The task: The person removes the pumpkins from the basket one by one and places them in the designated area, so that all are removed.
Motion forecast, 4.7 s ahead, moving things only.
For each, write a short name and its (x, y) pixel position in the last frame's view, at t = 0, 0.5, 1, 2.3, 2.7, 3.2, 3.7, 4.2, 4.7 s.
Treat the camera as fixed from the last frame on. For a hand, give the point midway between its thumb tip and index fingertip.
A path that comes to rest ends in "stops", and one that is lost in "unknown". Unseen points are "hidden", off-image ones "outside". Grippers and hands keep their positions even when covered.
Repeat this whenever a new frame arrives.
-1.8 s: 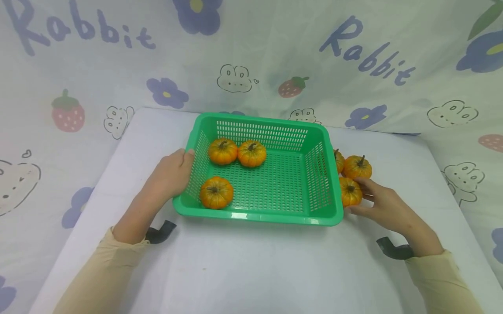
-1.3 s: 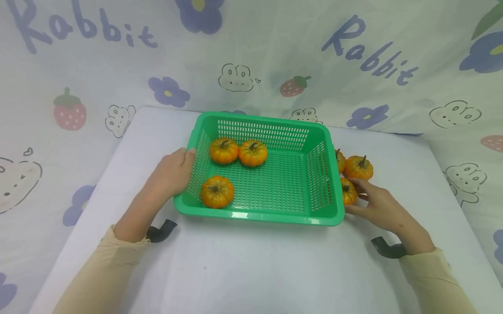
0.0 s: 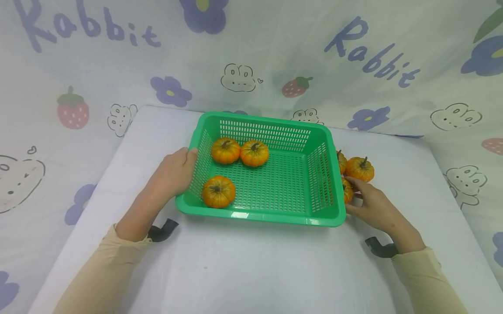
right hand: (340, 193) (340, 193) (342, 191) (315, 167) (283, 152) (262, 148) (254, 154) stops

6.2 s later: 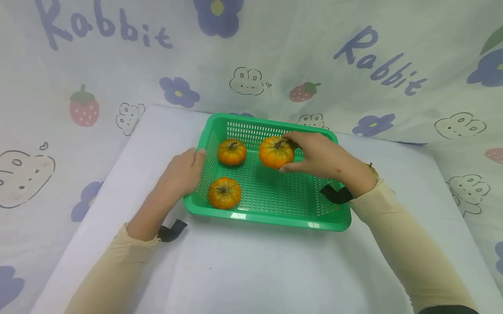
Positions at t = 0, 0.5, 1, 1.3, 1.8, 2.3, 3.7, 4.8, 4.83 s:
small orange pumpkin: (276, 153) (306, 163) (351, 180) (374, 187) (386, 195) (373, 198) (368, 196) stops
right hand: (278, 155) (310, 166) (353, 184) (377, 194) (388, 202) (375, 204) (374, 204) (356, 182) (354, 180)

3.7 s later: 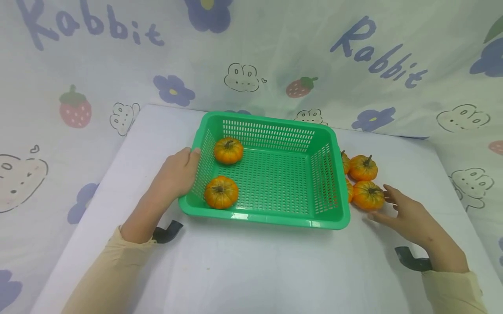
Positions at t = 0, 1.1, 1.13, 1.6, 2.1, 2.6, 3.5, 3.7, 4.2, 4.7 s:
right hand: (374, 201) (354, 179) (352, 178) (306, 169) (258, 170) (227, 179) (221, 193) stops

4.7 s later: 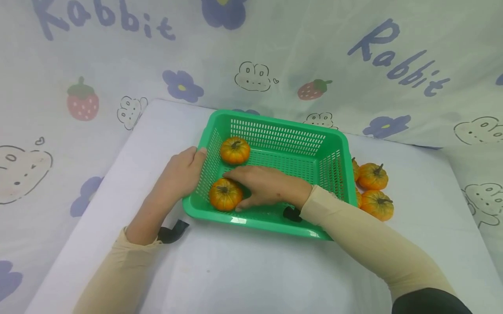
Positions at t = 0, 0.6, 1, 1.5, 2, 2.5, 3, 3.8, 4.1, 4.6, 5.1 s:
small orange pumpkin: (226, 194) (225, 194) (226, 193) (228, 188) (242, 185) (284, 176) (348, 169) (413, 183) (416, 180) (408, 179) (402, 181)
right hand: (224, 194) (224, 193) (225, 192) (228, 186) (242, 184) (286, 176) (351, 173) (416, 185) (422, 183) (415, 181) (406, 184)

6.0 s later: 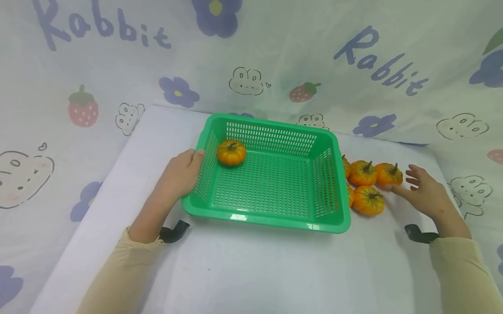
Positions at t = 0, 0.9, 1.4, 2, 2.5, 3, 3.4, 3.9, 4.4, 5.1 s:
small orange pumpkin: (231, 153) (231, 153) (231, 153) (231, 153) (231, 153) (231, 152) (230, 154) (230, 154) (231, 154) (267, 153)
right hand: (400, 175) (331, 147) (271, 148) (235, 149) (233, 150) (232, 151) (232, 155) (232, 156) (233, 155) (275, 156)

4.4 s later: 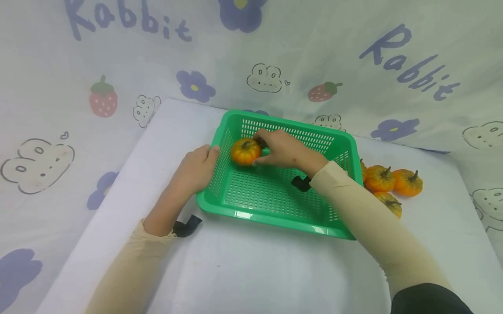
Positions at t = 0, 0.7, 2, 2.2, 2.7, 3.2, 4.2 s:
small orange pumpkin: (246, 152) (285, 153) (434, 193) (433, 196) (424, 203) (418, 206) (414, 209)
right hand: (248, 153) (293, 156) (443, 202) (442, 205) (433, 213) (427, 215) (422, 215)

